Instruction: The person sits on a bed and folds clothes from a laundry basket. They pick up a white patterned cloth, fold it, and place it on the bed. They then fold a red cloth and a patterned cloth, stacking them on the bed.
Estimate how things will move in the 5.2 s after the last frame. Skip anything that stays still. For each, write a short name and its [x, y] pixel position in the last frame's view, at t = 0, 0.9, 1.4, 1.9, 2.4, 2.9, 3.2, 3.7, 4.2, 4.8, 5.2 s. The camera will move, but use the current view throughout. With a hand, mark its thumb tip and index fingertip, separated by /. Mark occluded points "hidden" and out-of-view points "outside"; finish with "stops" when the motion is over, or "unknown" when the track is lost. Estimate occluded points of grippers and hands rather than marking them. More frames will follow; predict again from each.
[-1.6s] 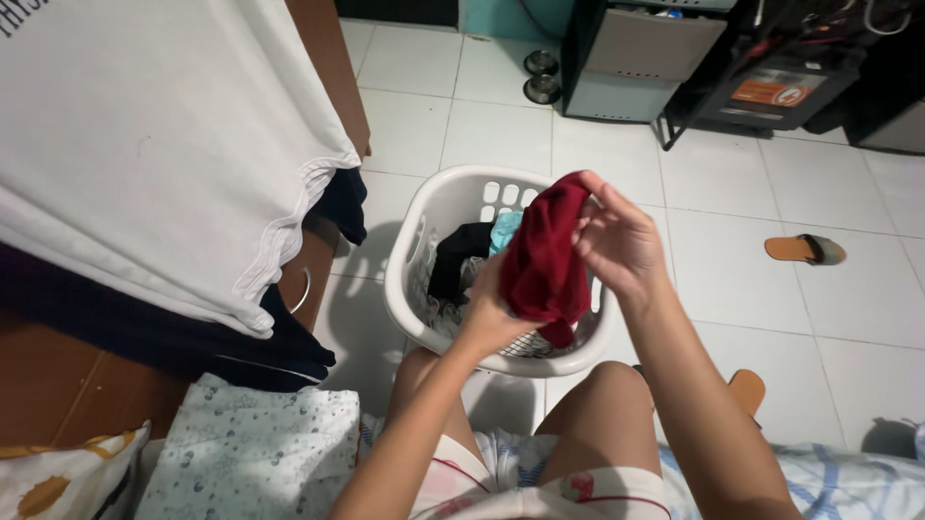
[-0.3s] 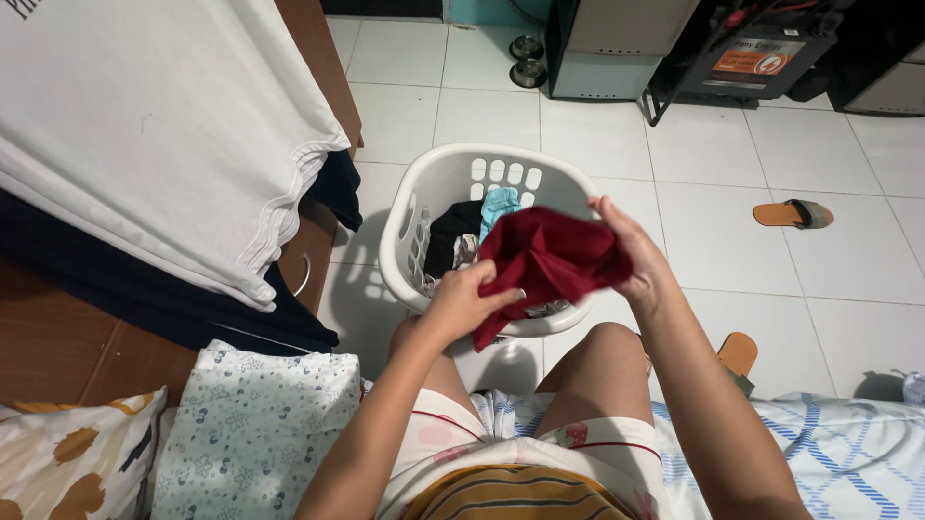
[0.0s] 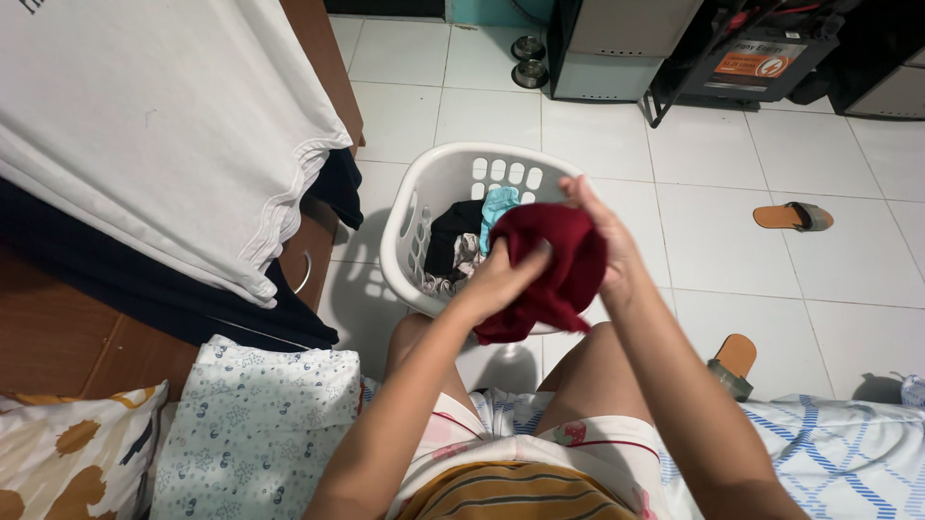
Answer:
dark red strappy top: [549, 267] [534, 235] [513, 298] [526, 281] [505, 262] [515, 233] [525, 297] [510, 286] [540, 185] [523, 311] [517, 290]
left hand: [536, 260]/[520, 261] [535, 138]/[580, 160] [503, 262]/[471, 200] [511, 209]/[522, 214] [478, 181]/[501, 184] [460, 137]/[452, 143] [538, 203]/[560, 214] [504, 145]/[530, 141] [492, 43]/[498, 25] [561, 197]/[550, 210] [534, 215]/[541, 205]
right hand: [589, 179]/[573, 183] [531, 249]/[590, 204] [575, 228]/[555, 232] [618, 174]/[639, 163] [563, 256]/[537, 241] [689, 169]/[640, 148] [657, 141]/[592, 115] [516, 303]/[526, 232] [623, 109]/[608, 101] [487, 291]/[477, 287] [588, 217]/[538, 205]

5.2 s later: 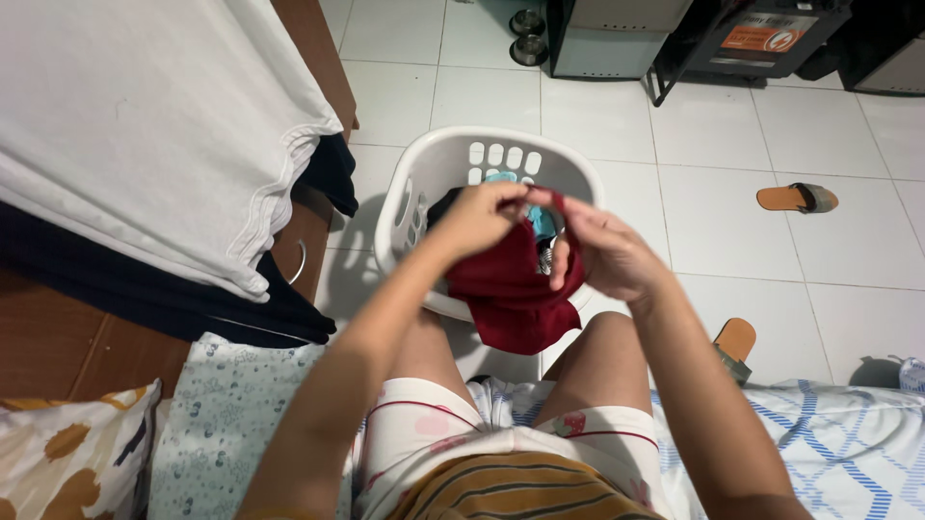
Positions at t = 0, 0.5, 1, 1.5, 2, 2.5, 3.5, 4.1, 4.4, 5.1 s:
dark red strappy top: [509, 286] [522, 273] [485, 255] [501, 262] [522, 293] [509, 294] [508, 257] [505, 253] [543, 264] [505, 213]
left hand: [526, 208]/[533, 197] [497, 221]/[493, 226] [468, 163]/[468, 189] [407, 160]/[423, 181] [493, 323]/[511, 313] [445, 223]/[474, 262] [446, 255]/[435, 267] [418, 291]/[397, 290] [396, 244]/[390, 251] [332, 147]/[359, 152]
right hand: [578, 211]/[527, 199] [594, 177]/[605, 123] [485, 290]/[484, 259] [589, 197]/[582, 200] [614, 186]/[620, 186] [628, 262]/[633, 260] [607, 241]/[593, 248] [693, 216]/[677, 219] [777, 140]/[766, 153] [682, 183]/[662, 180]

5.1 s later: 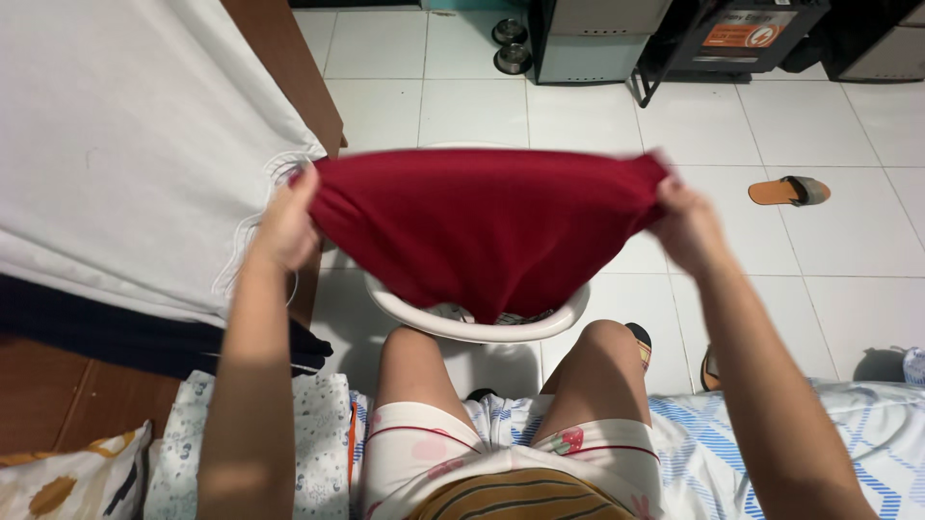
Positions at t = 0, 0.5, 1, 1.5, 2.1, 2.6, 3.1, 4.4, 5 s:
dark red strappy top: [488, 224] [513, 246] [513, 216] [497, 348] [511, 318] [521, 276] [495, 220] [458, 297] [439, 280]
left hand: [305, 167]/[336, 169] [376, 223]/[383, 224] [334, 163]/[342, 180] [376, 376]/[369, 402] [479, 283]/[473, 248] [500, 291]/[505, 250] [388, 223]/[400, 191] [403, 329]/[405, 339] [363, 297]/[358, 309]
right hand: [667, 184]/[646, 182] [658, 197]/[645, 193] [713, 166]/[709, 146] [647, 361]/[641, 370] [549, 281]/[559, 237] [543, 246]/[546, 233] [598, 197]/[596, 188] [492, 298]/[503, 282] [476, 263]/[485, 266]

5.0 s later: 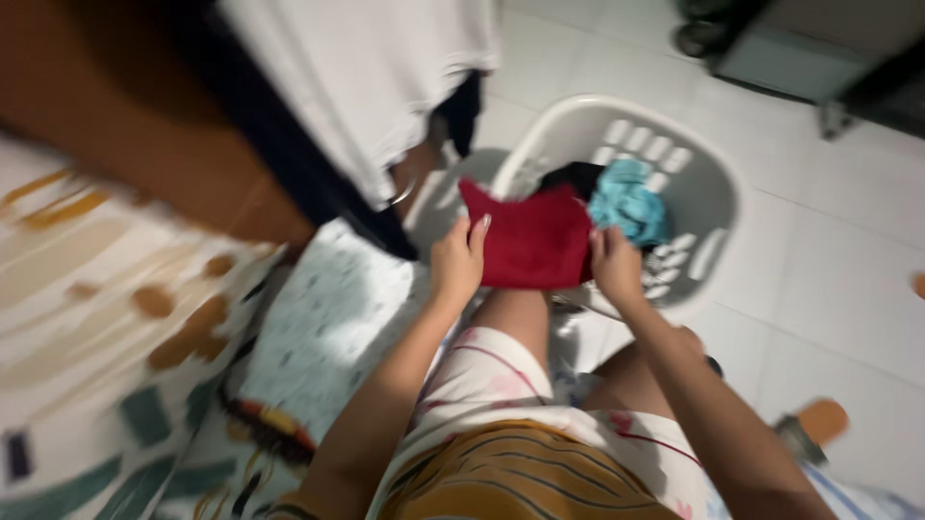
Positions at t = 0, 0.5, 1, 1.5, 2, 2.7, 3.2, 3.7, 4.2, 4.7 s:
dark red strappy top: [529, 240] [358, 290] [352, 294] [354, 295] [300, 310] stops
pale multicolor patterned garment: [683, 247] [683, 247] [683, 247] [683, 247] [683, 247] [683, 247] [564, 231] [584, 214] [736, 91] [596, 266]
turquoise cloth: [629, 204] [629, 204] [629, 204] [629, 204] [629, 204] [620, 177] [682, 215] stops
left hand: [485, 219]/[473, 230] [312, 362]/[312, 390] [380, 292]/[333, 251] [372, 282]/[337, 257] [525, 227]/[520, 190] [561, 242]/[535, 193] [568, 244]/[548, 192] [575, 244]/[556, 188] [577, 197]/[573, 180] [604, 262]/[606, 258]
right hand: [594, 232]/[601, 240] [389, 251]/[397, 246] [352, 248]/[346, 247] [399, 272]/[399, 227] [554, 259]/[563, 233] [553, 287]/[562, 269] [560, 247]/[562, 240] [606, 223]/[601, 227] outside [584, 305]/[585, 288]

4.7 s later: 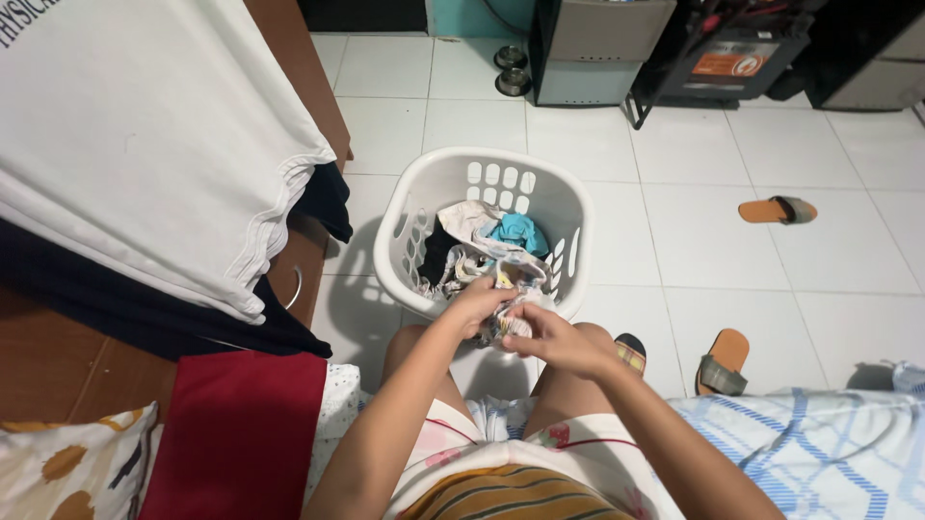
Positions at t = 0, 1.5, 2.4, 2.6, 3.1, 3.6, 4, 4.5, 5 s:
pale multicolor patterned garment: [509, 300] [533, 351] [542, 341] [537, 339] [546, 339] [543, 341] [539, 348] [548, 342] [555, 346]
left hand: [516, 293]/[517, 288] [478, 277]/[478, 260] [538, 308]/[536, 287] [490, 289]/[482, 265] [527, 313]/[507, 273] [522, 306]/[522, 283] [496, 286]/[476, 265] [518, 316]/[501, 269] [554, 321]/[555, 294]
right hand: [508, 343]/[504, 325] [563, 294]/[534, 284] [571, 278]/[568, 269] [560, 287]/[531, 289] [576, 284]/[563, 276] [573, 298]/[573, 282] [545, 307]/[527, 300] [571, 292]/[551, 292] [570, 297]/[570, 285]

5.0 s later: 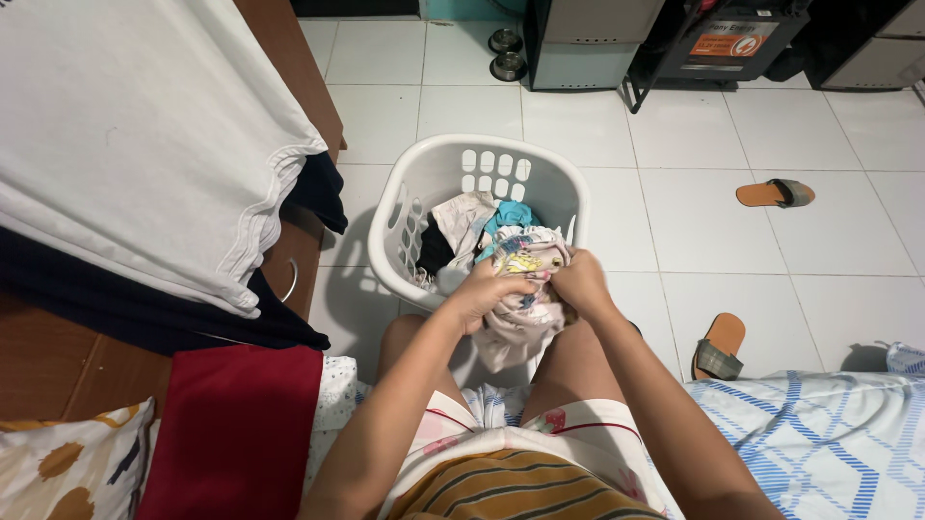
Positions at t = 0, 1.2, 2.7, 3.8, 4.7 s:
left hand: [527, 288]/[529, 264] [479, 274]/[471, 249] [483, 246]/[464, 253] [457, 250]/[475, 261] [500, 273]/[476, 230]
right hand: [543, 268]/[544, 258] [539, 305]/[506, 285] [543, 268]/[542, 257] [538, 246]/[538, 252] [563, 234]/[559, 243]

